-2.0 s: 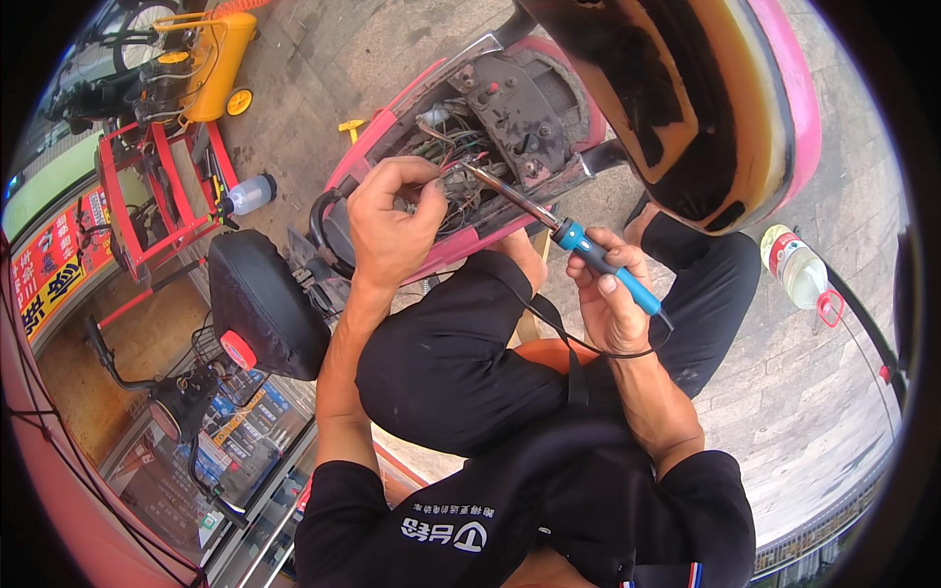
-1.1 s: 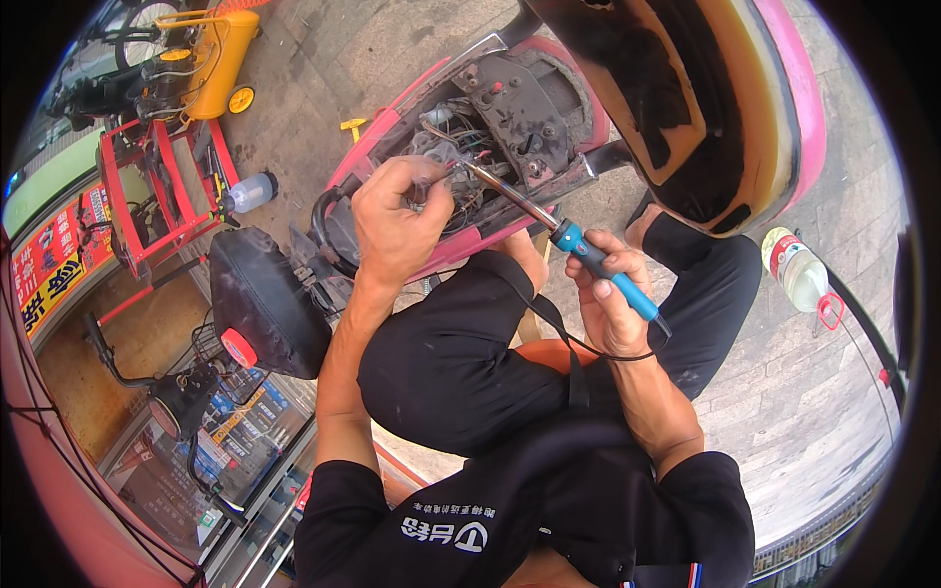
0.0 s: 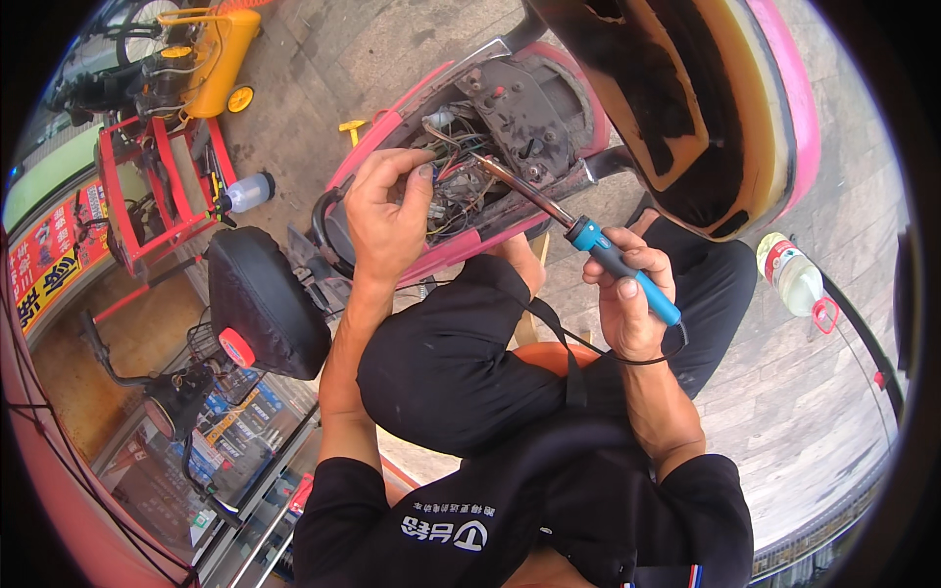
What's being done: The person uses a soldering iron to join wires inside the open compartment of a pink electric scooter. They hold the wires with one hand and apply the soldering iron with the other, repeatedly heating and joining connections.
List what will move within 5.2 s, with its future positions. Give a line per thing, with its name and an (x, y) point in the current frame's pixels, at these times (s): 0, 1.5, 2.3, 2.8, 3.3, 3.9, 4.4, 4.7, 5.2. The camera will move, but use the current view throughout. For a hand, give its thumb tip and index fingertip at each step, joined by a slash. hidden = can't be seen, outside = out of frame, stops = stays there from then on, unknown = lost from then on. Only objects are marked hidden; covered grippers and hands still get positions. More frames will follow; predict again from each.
blue-handled soldering iron: (590, 240) (579, 223) (583, 223) stops
thin silver solder wire: (440, 160) (451, 163) (455, 164) (460, 164) (463, 164) (451, 164) (455, 165) stops
left hand: (422, 170)/(424, 156) (437, 172)/(436, 163) (442, 173)/(441, 164) (441, 172)/(443, 164) (448, 175)/(449, 164) (436, 172)/(440, 160) (440, 175)/(442, 162) stops
right hand: (623, 289)/(627, 259) (627, 264)/(634, 225) (628, 260)/(635, 229) (631, 259)/(634, 229) (632, 260)/(635, 231) (629, 265)/(633, 238) stops

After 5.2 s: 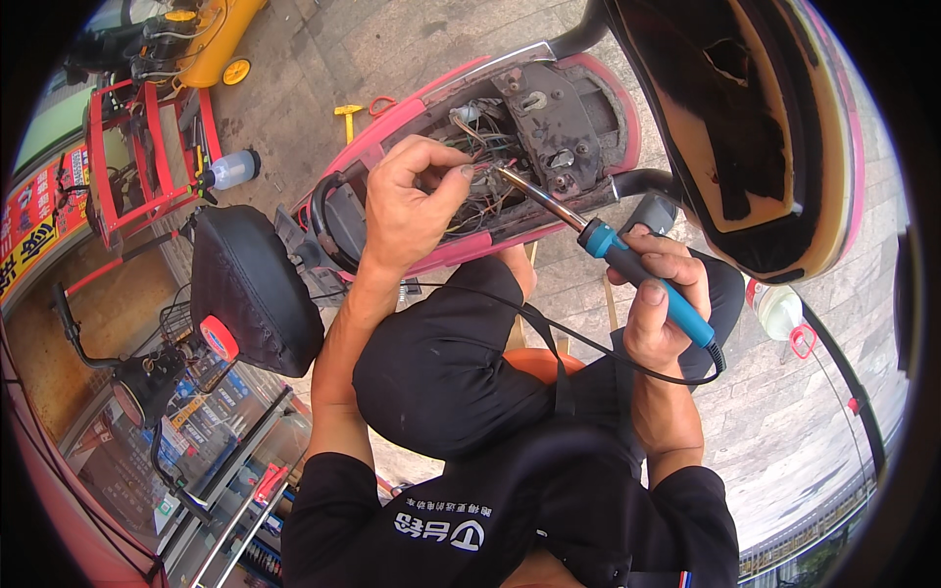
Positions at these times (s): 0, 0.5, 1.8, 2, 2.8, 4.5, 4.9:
blue-handled soldering iron: (606, 245) (605, 246) (590, 263) (590, 262) (582, 265) hidden (575, 264)
right hand: (645, 286)/(647, 261) (647, 284)/(647, 261) (616, 308)/(624, 286) (613, 306)/(622, 284) (597, 308)/(606, 295) unknown

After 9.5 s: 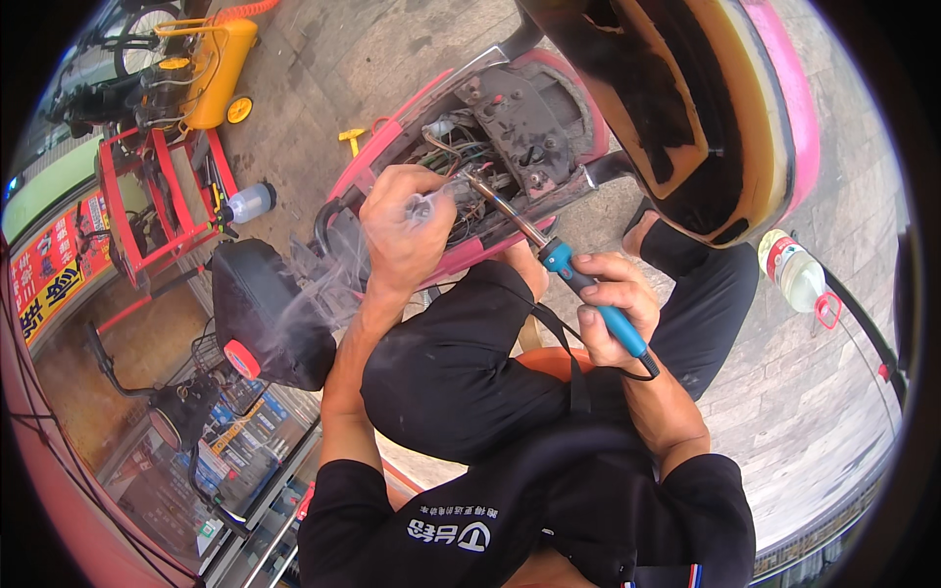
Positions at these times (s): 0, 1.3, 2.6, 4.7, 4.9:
thin silver solder wire: (454, 179) (430, 177) (413, 170) (451, 180) (450, 180)
left hand: (442, 191)/(439, 183) (421, 182)/(415, 176) (406, 180)/(401, 169) (440, 191)/(439, 181) (438, 190)/(438, 180)

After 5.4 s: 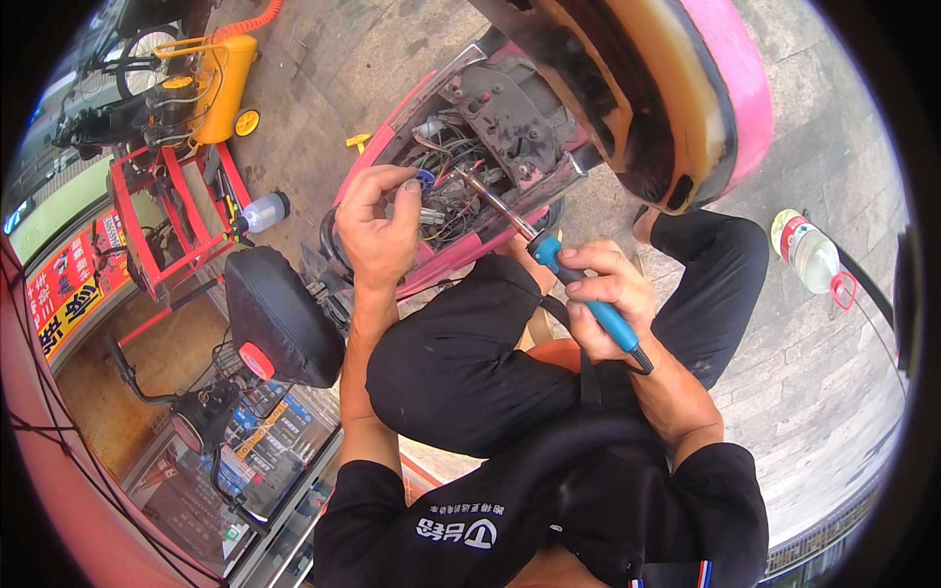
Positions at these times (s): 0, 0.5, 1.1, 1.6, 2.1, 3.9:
blue-handled soldering iron: (553, 257) (549, 265) (555, 254) (553, 257) (551, 259) (532, 270)
right hand: (572, 299)/(572, 287) (570, 306)/(565, 303) (569, 296)/(571, 285) (569, 299)/(571, 287) (566, 303)/(573, 288) (545, 313)/(545, 310)

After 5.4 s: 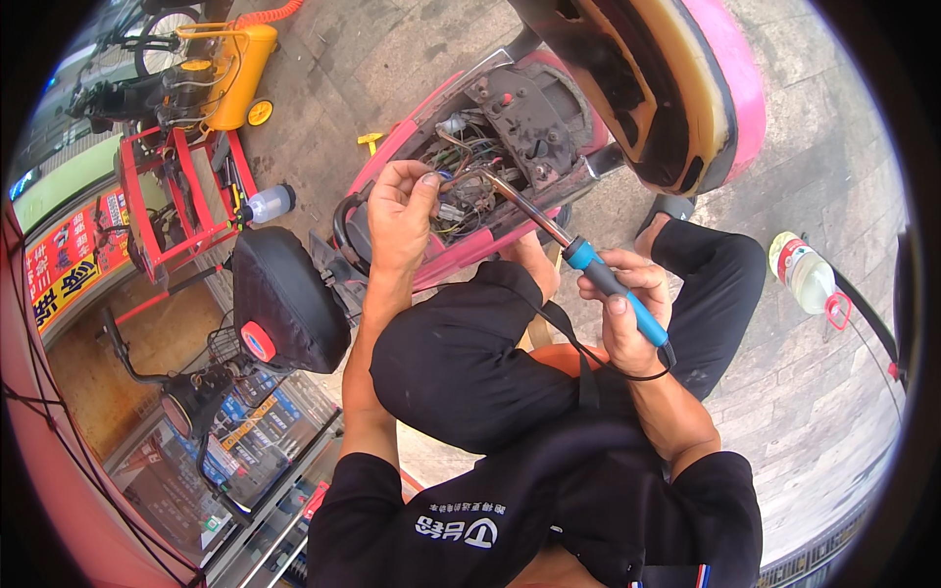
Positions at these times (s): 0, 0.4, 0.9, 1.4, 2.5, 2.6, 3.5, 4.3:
blue-handled soldering iron: (584, 259) (614, 278) (631, 327) (626, 342) (591, 242) (588, 239) (579, 233) (583, 224)
thin silver solder wire: (444, 178) (415, 168) (398, 162) (419, 196) hidden hidden hidden hidden
left hand: (430, 176)/(425, 169) (404, 173)/(400, 162) (379, 161)/(378, 158) (408, 202)/(406, 189) (447, 166)/(441, 161) (446, 167)/(440, 162) (454, 168)/(452, 156) (465, 172)/(459, 170)
right hand: (613, 301)/(622, 276) (640, 335)/(655, 305) (623, 388)/(658, 376) (610, 394)/(647, 397) (603, 292)/(624, 274) (600, 288)/(621, 270) (594, 277)/(611, 257) (596, 270)/(615, 250)

